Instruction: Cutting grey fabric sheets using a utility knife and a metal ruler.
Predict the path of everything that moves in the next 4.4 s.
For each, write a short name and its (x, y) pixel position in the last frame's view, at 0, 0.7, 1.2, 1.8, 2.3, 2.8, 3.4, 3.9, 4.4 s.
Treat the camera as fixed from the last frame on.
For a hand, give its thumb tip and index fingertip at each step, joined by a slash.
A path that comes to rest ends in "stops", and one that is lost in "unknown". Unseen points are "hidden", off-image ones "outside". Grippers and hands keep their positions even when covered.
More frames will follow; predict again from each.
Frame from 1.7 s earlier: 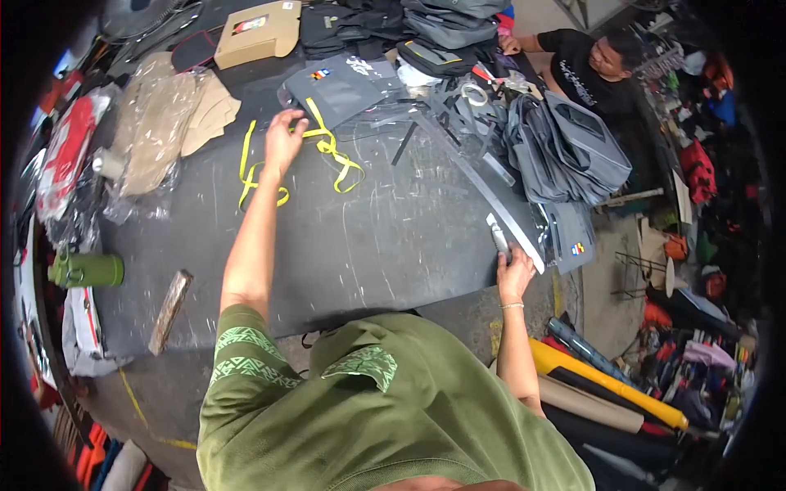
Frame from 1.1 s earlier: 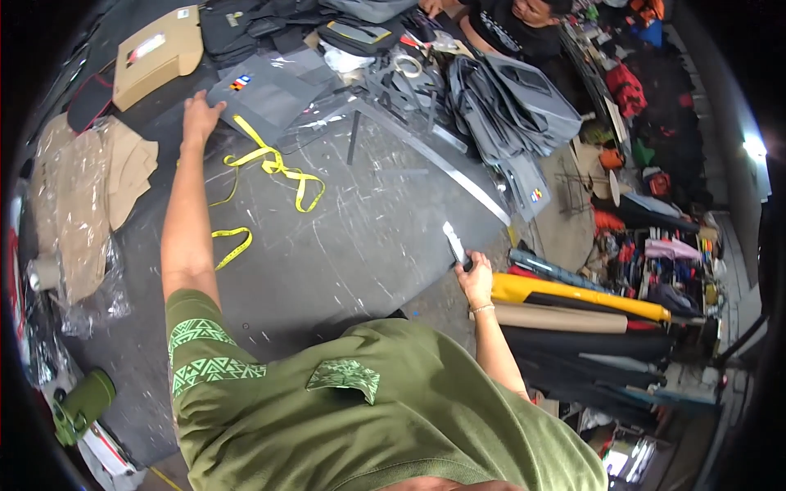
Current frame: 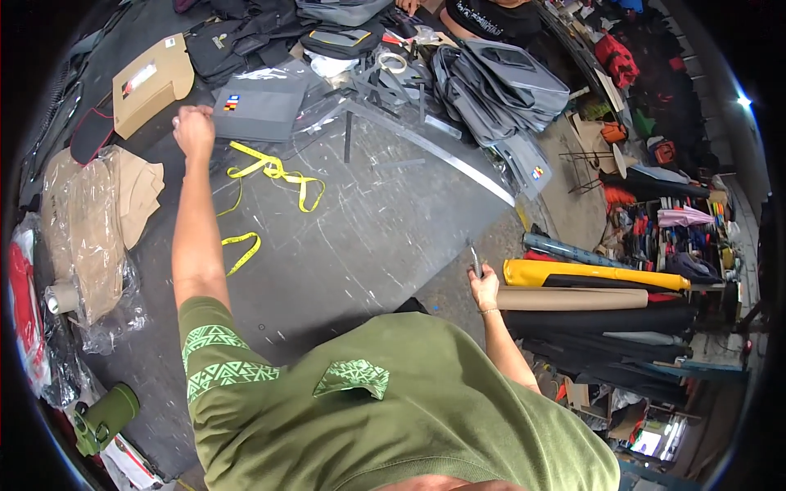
utility knife: (476, 261) (464, 260) (461, 258) (463, 272) (461, 264) (459, 263) (458, 264) (459, 256) (470, 231)
grey fabric sheet with flag logo: (259, 109) (257, 116) (289, 60) (287, 87) (299, 71) (284, 60) (278, 67) (404, 159) (407, 210)
grey fabric sheet with flag logo: hidden hidden hidden hidden (286, 97) (303, 95) (294, 76) (358, 121) (359, 178)
left hand: (207, 113)/(211, 111) (229, 122)/(216, 109) (252, 61)/(231, 51) (259, 78)/(262, 74) (308, 101)/(286, 101) (233, 102)/(242, 116) (249, 109)/(254, 107) (374, 171)/(367, 158) (373, 195)/(327, 185)
right hand: (472, 268)/(480, 274) (460, 270)/(469, 277) (457, 266)/(465, 271) (456, 273)/(459, 277) (453, 265)/(456, 269) (451, 262)/(453, 271) (451, 270)/(450, 271) (468, 232)/(448, 232) (449, 235)/(448, 227)

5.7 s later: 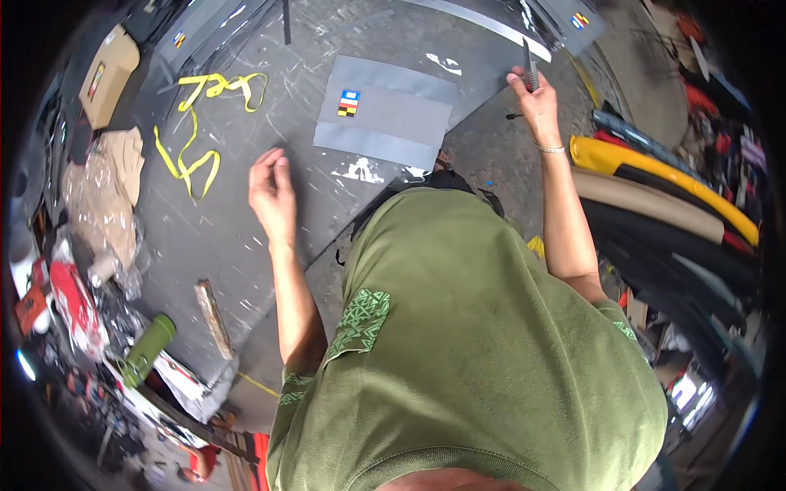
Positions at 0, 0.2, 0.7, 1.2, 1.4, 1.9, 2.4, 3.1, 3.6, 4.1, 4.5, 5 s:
utility knife: (529, 69) (528, 45) (503, 29) (515, 25) (536, 30) (527, 160) (495, 167) (480, 156) (513, 141) (482, 146) (468, 131) (464, 130)
long metal ruler: (476, 17) (476, 17) (476, 17) (444, 7) (457, 12) (419, 100) (410, 115) (405, 112) (439, 70) (416, 100) (424, 106) (422, 104)
grey fabric sheet with flag logo: (386, 110) (378, 113) (347, 143) (343, 140) (344, 140) (356, 130) stops
left hand: (287, 159)/(286, 151) (383, 161)/(372, 144) (385, 178)/(360, 164) (360, 177)/(316, 165) (364, 177)/(318, 163) (367, 173)/(327, 151) (401, 89)/(374, 58) (369, 111)/(326, 91) (381, 97)/(336, 76) (370, 79)/(343, 55) (383, 83)/(343, 53) (386, 87)/(340, 53)
right hand: (512, 75)/(516, 70) (519, 52)/(523, 41) (507, 41)/(510, 22) (514, 30)/(519, 16) (527, 32)/(538, 35) (510, 160)/(517, 169) (483, 167)/(496, 174) (472, 159)/(480, 165) (493, 135)/(503, 142) (471, 147)/(487, 156) (457, 135)/(463, 142) (450, 129)/(458, 136)

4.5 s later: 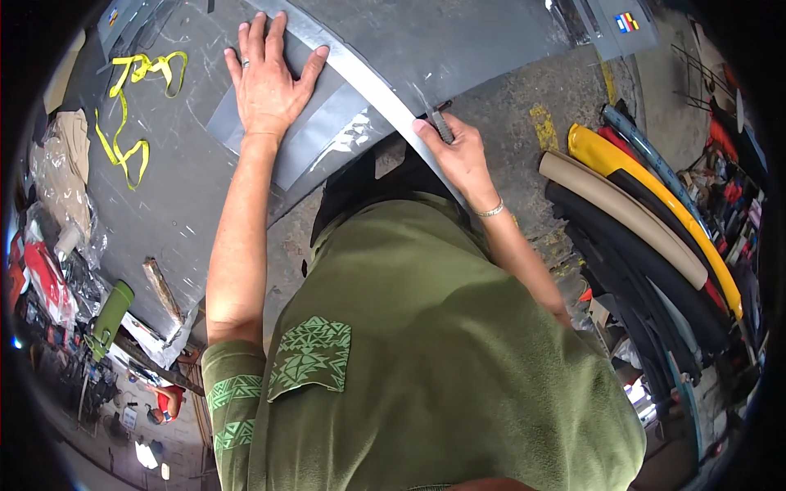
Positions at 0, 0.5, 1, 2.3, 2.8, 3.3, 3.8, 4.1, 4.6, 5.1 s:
utility knife: (437, 120) (431, 118) (435, 116) (441, 116) (441, 116) (439, 114) (453, 89) (323, 19) (324, 14) (348, 31)
long metal ruler: (375, 91) (368, 88) (368, 89) (367, 82) (367, 82) (369, 84) (387, 90) (397, 95) (399, 88) (404, 99)
left hand: (333, 52)/(285, 14) (337, 56)/(281, 13) (335, 57)/(278, 13) (339, 58)/(283, 15) (338, 56)/(285, 14) (339, 55)/(283, 13) (355, 69)/(291, 11) (372, 47)/outside (351, 37)/outside (350, 53)/(309, 8)
right hand: (420, 124)/(429, 131) (412, 117)/(423, 123) (414, 114)/(427, 125) (417, 117)/(431, 127) (418, 118)/(428, 124) (416, 116)/(427, 117) (437, 95)/(451, 78) (352, 36)/outside (348, 24)/outside (369, 53)/(346, 14)

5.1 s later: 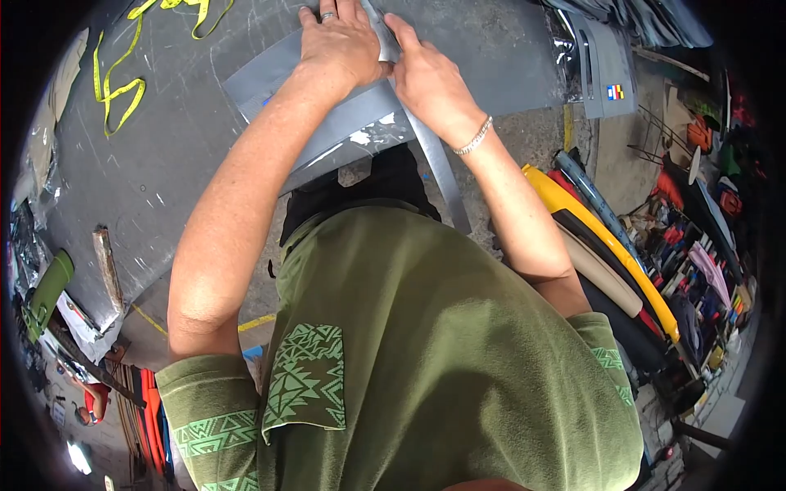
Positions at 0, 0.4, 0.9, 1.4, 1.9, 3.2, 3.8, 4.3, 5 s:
utility knife: (393, 37) (418, 89) (440, 135) (438, 177) (545, 187) (516, 154) (502, 136) (503, 180) (462, 169)
long metal ruler: (411, 113) (411, 109) (411, 103) (367, 88) (529, 83) (460, 59) (455, 65) (436, 74) (402, 104)
grey fabric sheet with flag logo: (319, 95) (319, 95) (319, 95) (319, 95) (319, 95) (336, 70) (338, 60) (340, 71) (336, 78)
right hand: (404, 63)/(397, 21) (431, 117)/(427, 73) (453, 159)/(453, 122) (432, 179)/(430, 187) (534, 178)/(527, 190) (508, 156)/(507, 164) (498, 142)/(496, 148) (490, 179)/(497, 193) (453, 167)/(460, 165)

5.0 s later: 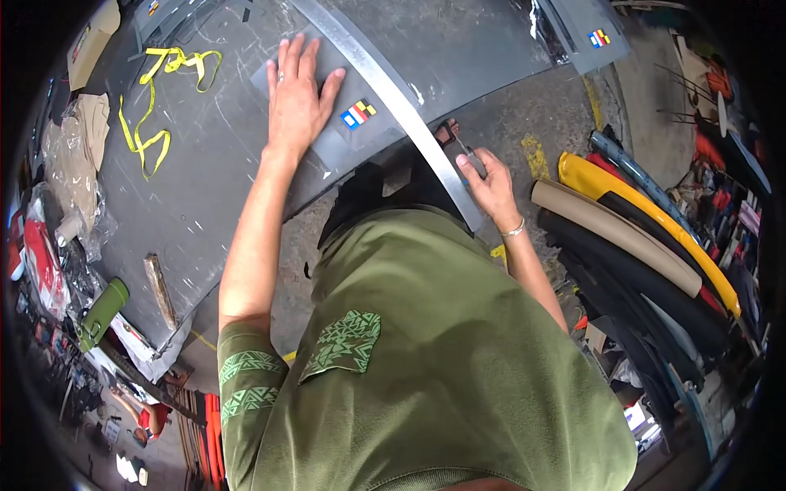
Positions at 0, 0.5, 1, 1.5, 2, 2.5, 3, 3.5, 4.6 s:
utility knife: (473, 160) (443, 154) (447, 144) (438, 136) (437, 129) (434, 118) stops
left hand: (346, 73)/(317, 42) (357, 69)/(333, 33) (368, 71)/(333, 30) (370, 77)/(333, 32) stops
right hand: (462, 159)/(472, 156) (436, 159)/(438, 144) (434, 152)/(440, 142) (425, 142)/(425, 146) (421, 136)/(419, 140) (422, 126)/(419, 133) (418, 128)/(420, 135) stops

